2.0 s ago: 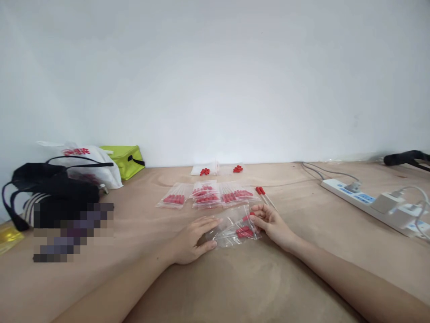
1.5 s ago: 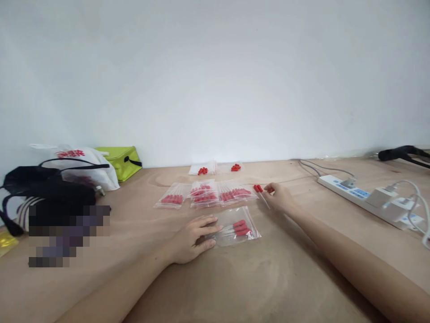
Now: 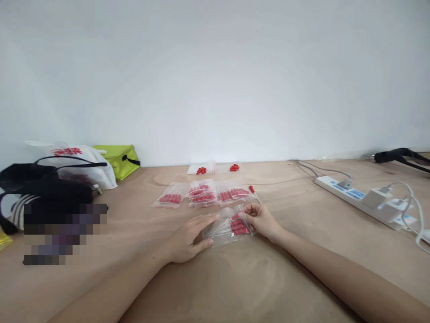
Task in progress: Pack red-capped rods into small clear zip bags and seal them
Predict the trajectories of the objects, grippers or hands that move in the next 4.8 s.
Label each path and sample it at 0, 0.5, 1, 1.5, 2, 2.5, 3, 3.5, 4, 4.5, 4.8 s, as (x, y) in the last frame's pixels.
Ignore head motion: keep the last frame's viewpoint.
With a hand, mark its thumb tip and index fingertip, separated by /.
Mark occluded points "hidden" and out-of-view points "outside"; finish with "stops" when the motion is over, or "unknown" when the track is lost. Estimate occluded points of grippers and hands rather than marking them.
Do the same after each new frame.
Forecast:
red-capped clear rod: (256, 196) (256, 194) (256, 199) (257, 204) (232, 219) (228, 220) hidden hidden hidden hidden hidden
clear zip bag of red-capped rods: (230, 225) (231, 225) (232, 226) (232, 226) (231, 226) (232, 226) (230, 228) (230, 228) (230, 228) (226, 208) (226, 204)
clear zip bag of red-capped rods: (225, 194) (225, 194) (225, 194) (225, 194) (225, 194) (225, 194) (225, 194) (227, 192) (246, 192) stops
clear zip bag of red-capped rods: (240, 191) (240, 191) (240, 191) (240, 191) (240, 191) (240, 191) (240, 191) (244, 190) (265, 190) stops
clear zip bag of red-capped rods: (200, 187) (200, 187) (200, 187) (200, 187) (200, 187) (200, 187) (200, 187) (200, 185) (185, 189) stops
stack of zip bags of red-capped rods: (202, 196) (202, 196) (202, 196) (202, 196) (202, 196) (202, 196) (202, 196) (202, 195) (183, 197) stops
clear zip bag of red-capped rods: (170, 196) (170, 196) (170, 196) (170, 196) (170, 196) (170, 196) (170, 196) (170, 196) (157, 199) stops
left hand: (211, 241)/(219, 217) (211, 242)/(220, 225) (211, 242)/(221, 225) (212, 242)/(220, 226) (212, 241)/(220, 219) (210, 240)/(221, 223) (207, 220)/(215, 207) (218, 202)/(216, 198) (205, 208)/(206, 202) (216, 209)/(222, 205) (225, 224)/(224, 213)
right hand: (238, 214)/(242, 216) (253, 190)/(257, 188) unknown

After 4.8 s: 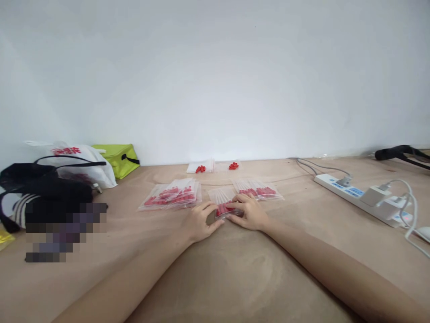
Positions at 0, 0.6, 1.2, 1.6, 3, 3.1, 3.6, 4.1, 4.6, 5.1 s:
clear zip bag of red-capped rods: (224, 203) (222, 198) (219, 199) (219, 199) (219, 198) (220, 198) (220, 199) (220, 200) (220, 197) (207, 194)
clear zip bag of red-capped rods: (247, 190) (247, 190) (247, 190) (247, 190) (247, 190) (247, 190) (247, 190) (247, 190) (247, 190) (232, 193)
left hand: (223, 222)/(222, 211) (214, 215)/(216, 220) (207, 213)/(209, 216) (207, 212)/(211, 210) (210, 210)/(215, 209) (210, 210)/(215, 210) (209, 210)/(211, 212) (209, 212)/(210, 214) (212, 206)/(219, 204) (208, 206)/(205, 208)
right hand: (229, 217)/(225, 207) (218, 213)/(219, 207) (234, 209)/(231, 208) (233, 207)/(234, 210) (216, 208)/(219, 212) (217, 208)/(219, 211) (230, 207)/(231, 210) (235, 209)/(239, 206) (245, 199)/(243, 200) (232, 204)/(228, 202)

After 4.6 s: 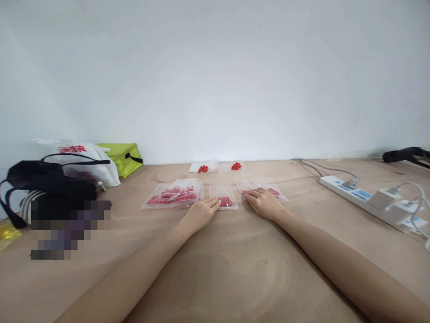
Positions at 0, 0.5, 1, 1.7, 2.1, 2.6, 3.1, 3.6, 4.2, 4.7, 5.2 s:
clear zip bag of red-capped rods: (222, 197) (209, 194) (206, 191) (206, 191) (206, 191) (206, 191) (206, 191) (208, 195) (215, 194) (217, 194) (220, 200)
clear zip bag of red-capped rods: (249, 190) (235, 193) (234, 194) (233, 194) (232, 195) (232, 194) (233, 194) (240, 196) stops
clear zip bag of red-capped rods: (272, 190) (272, 190) (272, 190) (272, 190) (272, 190) (272, 190) (272, 190) (267, 186) (266, 188) (263, 185) (223, 194)
left hand: (214, 206)/(221, 204) (210, 206)/(207, 208) (225, 207)/(228, 202) (224, 205)/(223, 206) (224, 204)/(222, 207) (224, 204)/(222, 207) (224, 205)/(224, 209) (219, 208)/(216, 193) (221, 200)/(224, 202) (225, 208)/(226, 197) (214, 201)/(222, 196)
right hand: (247, 200)/(245, 200) (234, 205)/(230, 202) (247, 202)/(245, 204) (248, 201)/(245, 206) (238, 203)/(236, 204) (230, 203)/(231, 206) (248, 200)/(247, 203) (256, 202)/(258, 204) (271, 190)/(265, 190) (265, 177)/(261, 176) (226, 197)/(221, 190)

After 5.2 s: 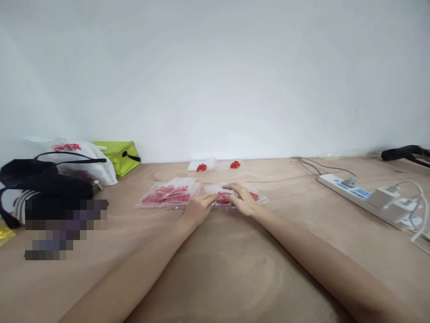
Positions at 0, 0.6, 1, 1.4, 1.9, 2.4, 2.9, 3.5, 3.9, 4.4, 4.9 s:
clear zip bag of red-capped rods: (219, 199) (227, 200) (227, 199) (262, 192) stops
clear zip bag of red-capped rods: (253, 195) (262, 192) (282, 192) stops
clear zip bag of red-capped rods: (221, 193) (223, 193) (211, 191) (221, 199) (223, 196) stops
left hand: (212, 200)/(220, 195) (211, 199)/(217, 200) (201, 193)/(203, 194) (211, 202)/(216, 201) (220, 211)/(224, 195) (220, 209)/(224, 197) (223, 203)/(225, 199) (214, 206)/(216, 196) (213, 206)/(217, 198) (215, 205)/(220, 198) (215, 203)/(216, 192)
right hand: (225, 196)/(220, 188) (249, 198)/(244, 196) (220, 208)/(219, 199) (255, 203)/(252, 198) (234, 207)/(224, 198) (231, 212)/(224, 200) (228, 207)/(225, 200) (233, 206)/(228, 200) (225, 206)/(223, 201) (225, 203)/(225, 201) (225, 202)/(225, 201)

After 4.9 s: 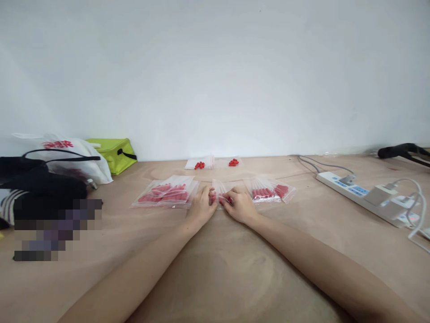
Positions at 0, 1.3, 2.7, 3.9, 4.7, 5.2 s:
clear zip bag of red-capped rods: (220, 194) (221, 195) (223, 193) (228, 193) (272, 183) (276, 189)
clear zip bag of red-capped rods: (173, 187) (173, 187) (173, 187) (173, 187) (176, 187) (218, 192)
left hand: (213, 201)/(215, 191) (212, 208)/(217, 197) (212, 203)/(213, 205) (215, 204)/(217, 207) (183, 190)/(185, 187) (227, 202)/(231, 198)
right hand: (224, 200)/(224, 200) (227, 210)/(223, 197) (232, 200)/(237, 204) (241, 202)/(246, 202) (284, 186)/(277, 183) (249, 203)/(249, 196)

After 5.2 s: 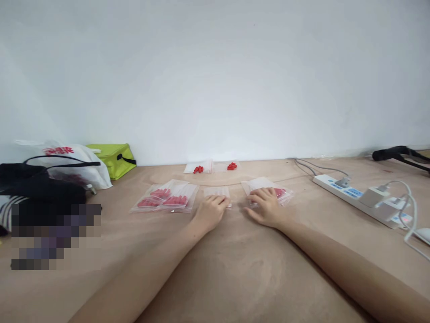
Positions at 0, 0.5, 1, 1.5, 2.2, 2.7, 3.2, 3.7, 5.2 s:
clear zip bag of red-capped rods: (217, 196) (219, 198) (221, 196) (219, 196) (216, 196) (218, 195) (218, 197) (217, 197) (260, 190)
left hand: (226, 206)/(229, 202) (209, 211)/(212, 210) (210, 207)/(212, 208) (210, 206)/(212, 205) (211, 207)/(215, 206) (210, 206)/(213, 205) (215, 204)/(218, 204) (215, 206)/(217, 206) (169, 203)/(172, 195)
right hand: (248, 207)/(247, 200) (234, 202)/(234, 206) (237, 201)/(237, 207) (223, 204)/(226, 207) (217, 205)/(219, 208) (233, 201)/(233, 205) (229, 204)/(228, 207) (229, 204)/(226, 208) (266, 203)/(262, 191)

